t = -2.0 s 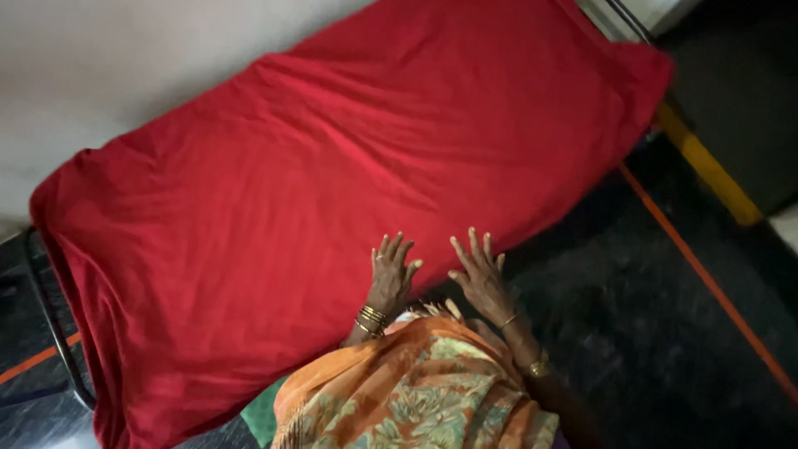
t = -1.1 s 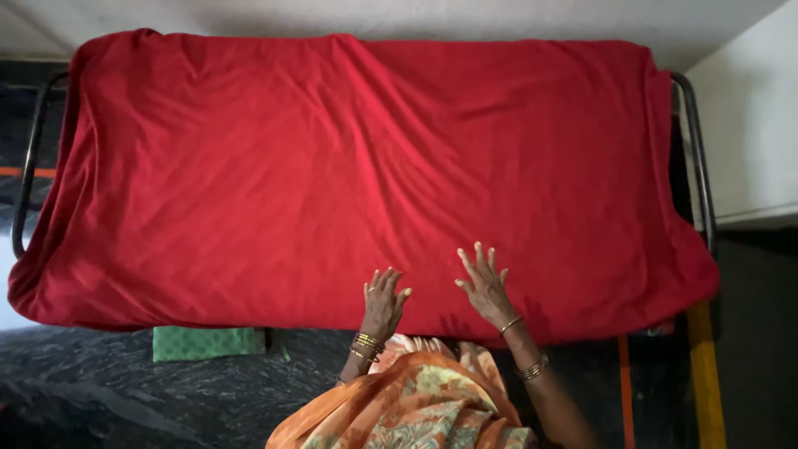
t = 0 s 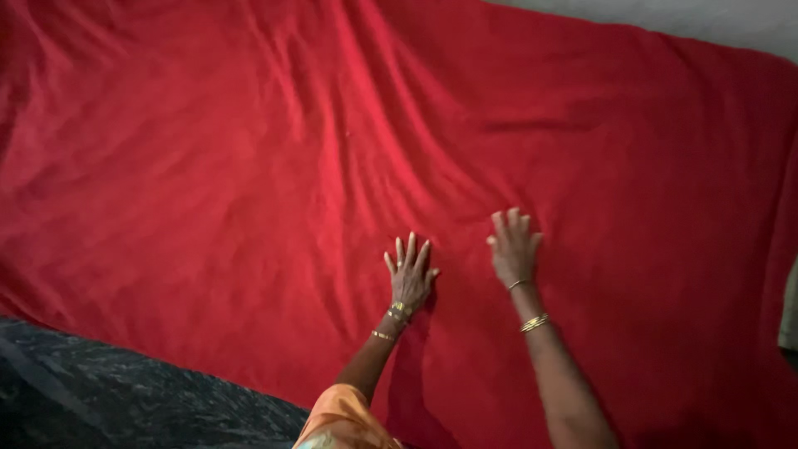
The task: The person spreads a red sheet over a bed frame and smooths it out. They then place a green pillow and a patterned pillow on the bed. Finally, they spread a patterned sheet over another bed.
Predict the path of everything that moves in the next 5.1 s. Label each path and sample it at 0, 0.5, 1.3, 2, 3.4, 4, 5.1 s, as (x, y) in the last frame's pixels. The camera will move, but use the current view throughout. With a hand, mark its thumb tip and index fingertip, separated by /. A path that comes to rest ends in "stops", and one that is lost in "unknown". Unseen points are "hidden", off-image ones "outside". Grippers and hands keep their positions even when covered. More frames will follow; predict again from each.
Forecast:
red bed sheet: (362, 187) (352, 193) (352, 215) (351, 223) (350, 220) (345, 214) (335, 212)
left hand: (440, 269)/(426, 239) (429, 180)/(407, 163) (427, 166)/(408, 152) (428, 164)/(409, 150) stops
right hand: (488, 240)/(496, 216) (534, 207)/(546, 186) (539, 64)/(546, 45) (561, 45)/(559, 44) (628, 50)/(637, 46) (614, 100)/(633, 91) (700, 119)/(702, 120)

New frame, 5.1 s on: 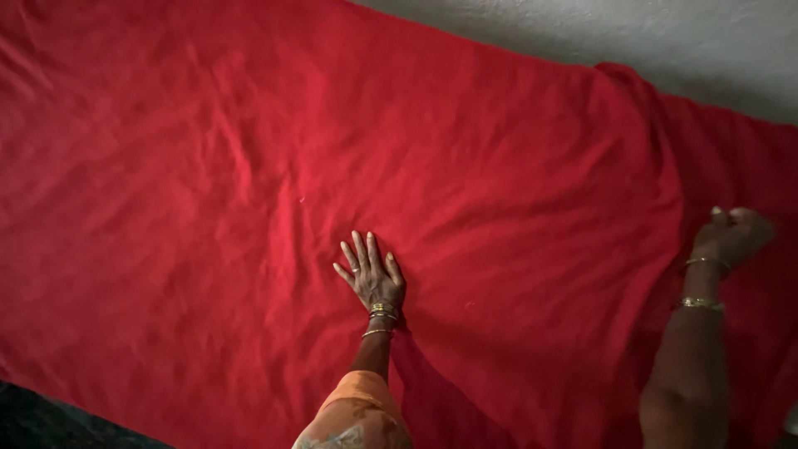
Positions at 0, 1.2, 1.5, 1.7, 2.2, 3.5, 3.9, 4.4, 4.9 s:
red bed sheet: (312, 237) (305, 254) (295, 265) (287, 272) (247, 252) (462, 96) stops
left hand: (389, 255)/(368, 233) (387, 260)/(365, 237) (387, 289)/(373, 258) (350, 355)/(345, 325) (248, 446)/(244, 411) outside outside outside outside
right hand: (743, 215)/(746, 216) (451, 305)/(462, 280) (451, 309)/(462, 284) (436, 327)/(454, 303) (339, 430)/(355, 406) outside outside outside outside

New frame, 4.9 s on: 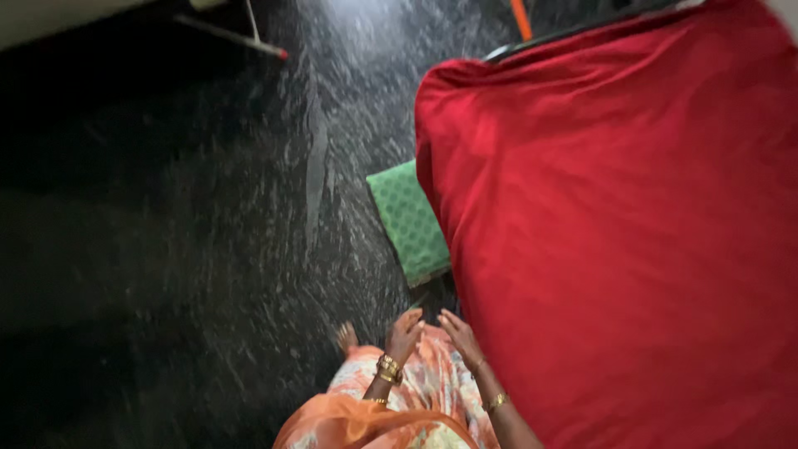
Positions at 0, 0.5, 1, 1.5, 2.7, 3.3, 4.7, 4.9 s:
green dotted pillow: (411, 222) (411, 222) (411, 222) (413, 212) (314, 260) (470, 244) (589, 133) (584, 131)
left hand: (422, 324)/(419, 312) (391, 289)/(391, 280) (370, 264)/(371, 254) (370, 268)/(371, 258) (296, 245)/(303, 246) (380, 222)/(380, 219) (556, 129)/(538, 132) (560, 140)/(546, 141)
right hand: (443, 318)/(442, 311) (427, 276)/(431, 277) (431, 249)/(434, 252) (427, 249)/(432, 252) (302, 328)/(319, 305) (531, 299)/(576, 267) (566, 171)/(588, 166) (571, 204)/(590, 204)

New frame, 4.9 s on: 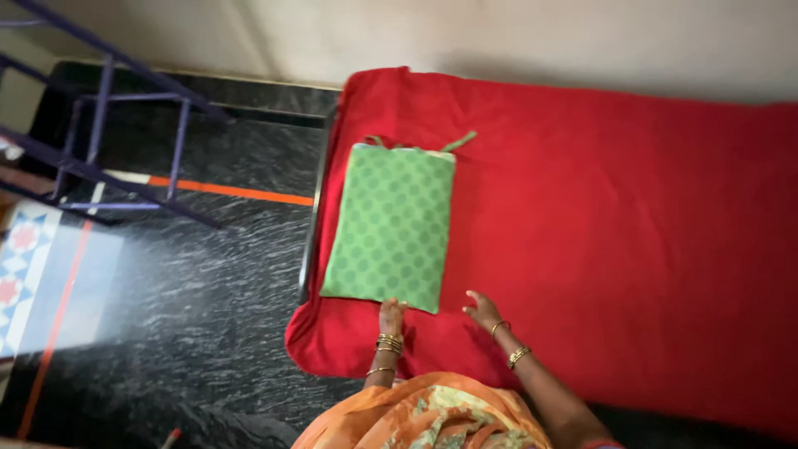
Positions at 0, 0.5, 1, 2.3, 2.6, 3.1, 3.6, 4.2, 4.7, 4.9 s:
left hand: (405, 293)/(398, 296) (487, 336)/(474, 323) (557, 436)/(542, 416) outside outside outside outside outside outside outside
right hand: (459, 305)/(464, 286) (550, 344)/(557, 325) (587, 416)/(582, 389) outside outside outside outside outside outside outside

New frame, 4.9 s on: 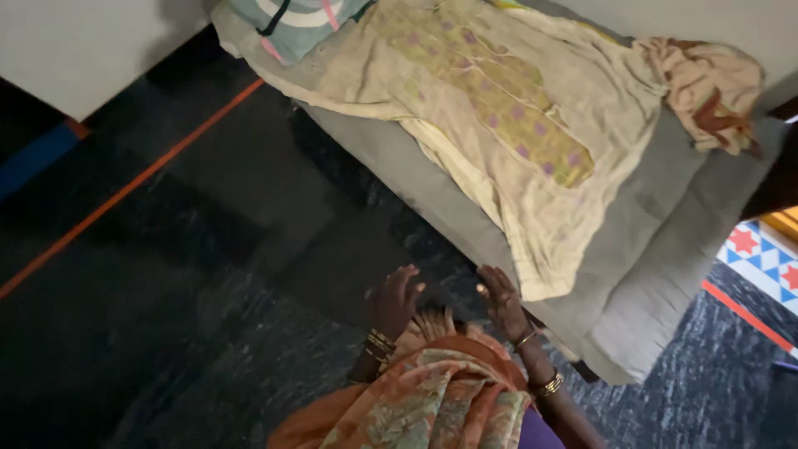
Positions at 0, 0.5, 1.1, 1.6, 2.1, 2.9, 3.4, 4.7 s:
grey-blue pillow with ring pattern: (299, 21) (299, 21) (299, 21) (299, 21) (299, 21) (310, 7) outside (281, 29)
left hand: (420, 286)/(414, 272) (364, 182)/(362, 170) (329, 112)/(325, 105) (316, 83)/(313, 88) (295, 40)/(287, 40) (280, 6)/(279, 28) (282, 1)/(280, 20) (238, 9)/outside
right hand: (481, 290)/(480, 271) (412, 188)/(413, 172) (384, 112)/(385, 102) (360, 55)/(359, 44) (342, 44)/(347, 38) (324, 34)/(330, 33) (321, 43)/(326, 41) (315, 32)/(322, 39)

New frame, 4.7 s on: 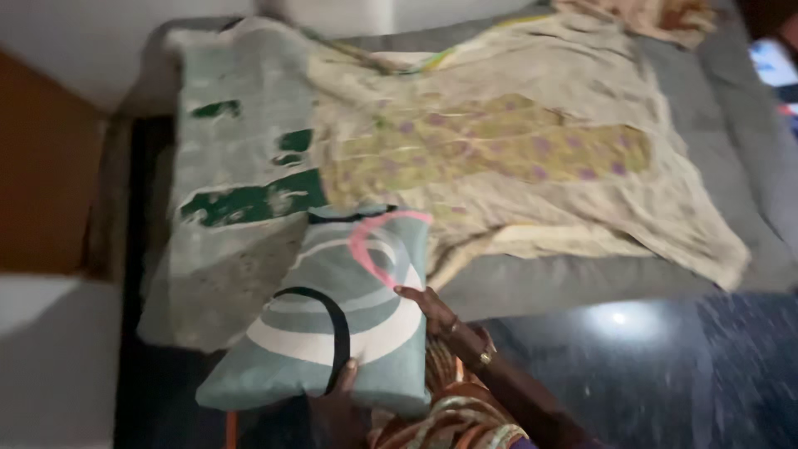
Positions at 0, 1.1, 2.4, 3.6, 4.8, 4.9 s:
grey-blue pillow with ring pattern: (343, 318) outside outside outside outside outside
left hand: (364, 389)/(351, 368) (684, 424)/(654, 418) outside outside outside outside
right hand: (402, 295)/(395, 285) outside outside outside outside outside

